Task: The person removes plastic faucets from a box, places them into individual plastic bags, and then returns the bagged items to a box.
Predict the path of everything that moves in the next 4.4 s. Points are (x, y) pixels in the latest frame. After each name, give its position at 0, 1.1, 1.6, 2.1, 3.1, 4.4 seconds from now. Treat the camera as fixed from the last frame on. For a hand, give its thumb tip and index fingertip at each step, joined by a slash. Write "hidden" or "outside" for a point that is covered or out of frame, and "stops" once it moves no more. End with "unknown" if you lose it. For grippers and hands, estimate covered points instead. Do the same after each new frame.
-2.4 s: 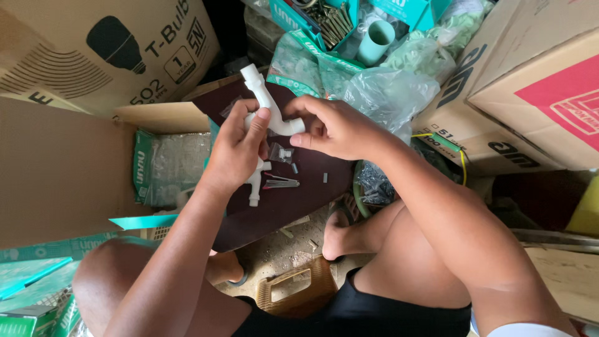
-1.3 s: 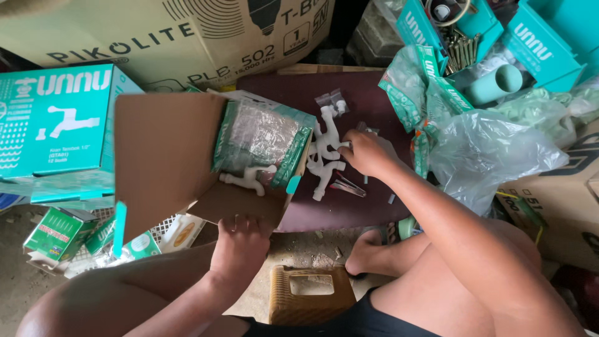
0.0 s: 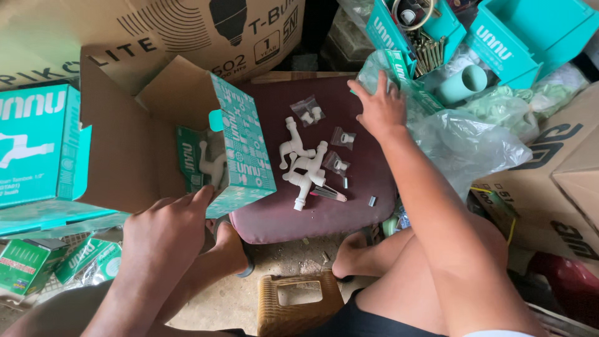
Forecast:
open teal cardboard box: (187, 150) (215, 153) (230, 135) (224, 158) (216, 151) (224, 132)
crumpled teal and clear plastic packaging: (393, 82) (406, 85) (447, 103) (455, 100) (414, 123) (414, 123)
left hand: (200, 222)/(204, 207) (259, 216)/(267, 220) (253, 192)/(249, 192) (233, 220)/(239, 227) (187, 199)/(156, 229) (160, 147)/(154, 131)
right hand: (360, 117)/(352, 82) (387, 112)/(395, 110) (475, 105)/(491, 111) (452, 123)/(459, 116) (280, 187)/(280, 189) (296, 181)/(308, 177)

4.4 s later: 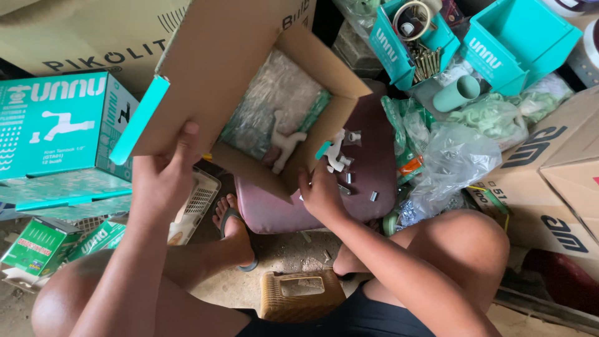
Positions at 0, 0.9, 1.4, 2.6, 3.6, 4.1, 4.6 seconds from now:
open teal cardboard box: (253, 103) (223, 129) (232, 122) (232, 122) (228, 118) (242, 122) (253, 121)
left hand: (191, 123)/(184, 112) (223, 129)/(225, 115) (238, 100)/(246, 96) (271, 101)/(273, 101) (260, 154)/(253, 136) (241, 120)/(244, 117) (237, 107)/(240, 99)
right hand: (302, 171)/(313, 168) (274, 172)/(286, 162) (375, 141)/(373, 133) (356, 150)/(355, 153) (299, 173)/(276, 156) (299, 173)/(301, 162) (297, 173)/(301, 166)

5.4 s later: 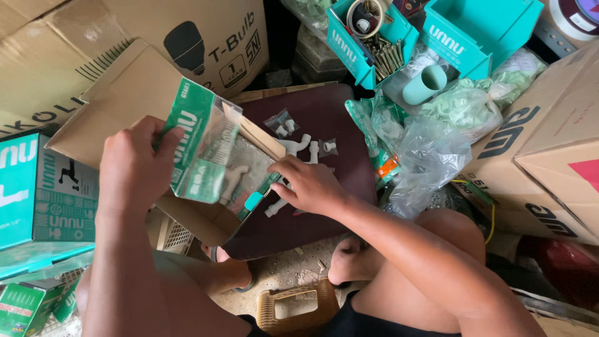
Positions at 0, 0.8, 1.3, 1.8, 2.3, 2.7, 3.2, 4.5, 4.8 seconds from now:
open teal cardboard box: (211, 164) (180, 164) stops
clear and teal UNNU plastic bag: (206, 142) (226, 155) (244, 159) (221, 133) (261, 136) (253, 150) (282, 166) (285, 180) (292, 183)
left hand: (177, 131)/(168, 142) (166, 145)/(164, 153) (196, 136)/(205, 137) (187, 112)/(194, 107) (230, 130)/(231, 132) (231, 140)/(226, 152) (259, 152)/(254, 170) (272, 180)/(275, 168) (275, 187)/(281, 163)
right hand: (273, 185)/(272, 172) (284, 164)/(295, 174) (288, 168)/(293, 174) (269, 215)/(268, 131) (288, 133)/(293, 133) (286, 142)/(302, 112) (271, 158)/(275, 140) (275, 169)/(277, 159) (276, 170)/(275, 155)

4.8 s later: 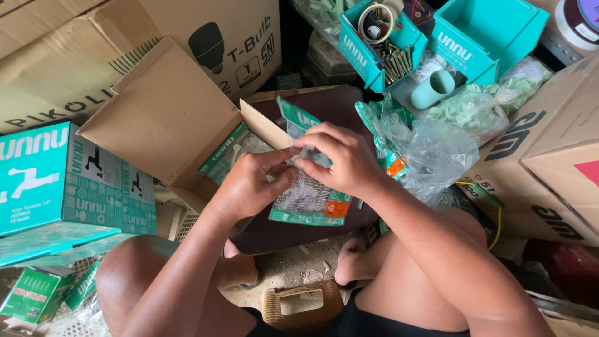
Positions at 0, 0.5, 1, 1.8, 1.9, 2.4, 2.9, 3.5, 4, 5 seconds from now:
clear and teal UNNU plastic bag: (309, 173) (308, 179) (282, 133) (316, 154) (315, 164) (293, 179) (305, 187) (287, 172) (277, 160) (260, 153)
left hand: (292, 176)/(297, 155) (293, 174)/(300, 151) (261, 137)/(261, 127) (291, 172)/(299, 175) (287, 174)/(285, 180) (293, 155)/(290, 171) (288, 157)/(283, 165) (301, 159)/(284, 143) (265, 150)/(263, 103) (251, 148)/(245, 117)
right hand: (295, 159)/(294, 145) (304, 141)/(297, 135) (323, 131)/(317, 118) (296, 161)/(296, 134) (295, 166)/(296, 140) (294, 147)/(290, 142) (326, 113)/(323, 114) (320, 130)/(320, 128) (314, 118)/(318, 115) (317, 109)/(322, 106)

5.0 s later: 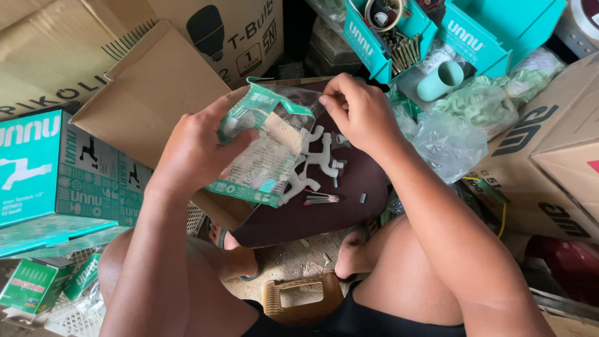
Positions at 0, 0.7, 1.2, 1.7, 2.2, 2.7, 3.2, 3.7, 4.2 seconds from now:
white plastic faucet: (297, 185) (297, 185) (297, 185) (297, 185) (297, 185) (314, 175) (342, 147) (326, 111) (335, 179)
clear and teal UNNU plastic bag: (264, 145) (273, 145) (283, 150) (233, 102) (229, 94) (220, 93) (245, 102) (296, 139) (307, 139)
left hand: (255, 140)/(248, 107) (250, 151)/(255, 160) (257, 120)/(266, 136) (197, 77)/(211, 93) (197, 76)/(214, 95) (189, 79)/(205, 96) (221, 84)/(233, 98) (279, 109)/(295, 126) (284, 115)/(295, 134)
right hand: (324, 99)/(330, 97) (326, 93)/(328, 99) (322, 102)/(323, 97) (313, 169)/(324, 169) (312, 183)/(322, 187) (328, 169)/(328, 171) (359, 146)/(351, 134) (352, 117)/(350, 100) (340, 145)/(331, 157)

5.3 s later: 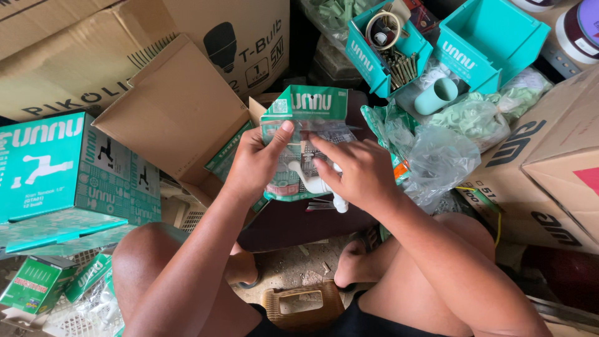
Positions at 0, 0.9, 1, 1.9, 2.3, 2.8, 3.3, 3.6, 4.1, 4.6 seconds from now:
white plastic faucet: (328, 185) (345, 128) (348, 123) (324, 143) (317, 154) (317, 160) (302, 167) (299, 170) (284, 158) (278, 150)
clear and teal UNNU plastic bag: (304, 142) (295, 138) (300, 140) (293, 153) (299, 145) (298, 154) (301, 141) (301, 142) (291, 127) (277, 112)
left hand: (293, 123)/(299, 139) (280, 125)/(282, 147) (289, 128)/(286, 149) (286, 120)/(290, 144) (286, 126)/(286, 150) (288, 126)/(290, 152) (289, 118)/(296, 143) (283, 124)/(292, 143) (271, 106)/(282, 125) (240, 91)/(257, 114)
right hand: (317, 160)/(306, 135) (362, 134)/(354, 120) (367, 126)/(362, 110) (337, 149)/(339, 136) (328, 153)/(325, 141) (323, 156)/(317, 135) (312, 169)/(312, 148) (319, 171)/(324, 158) (335, 141)/(339, 113) (354, 148)/(353, 137)

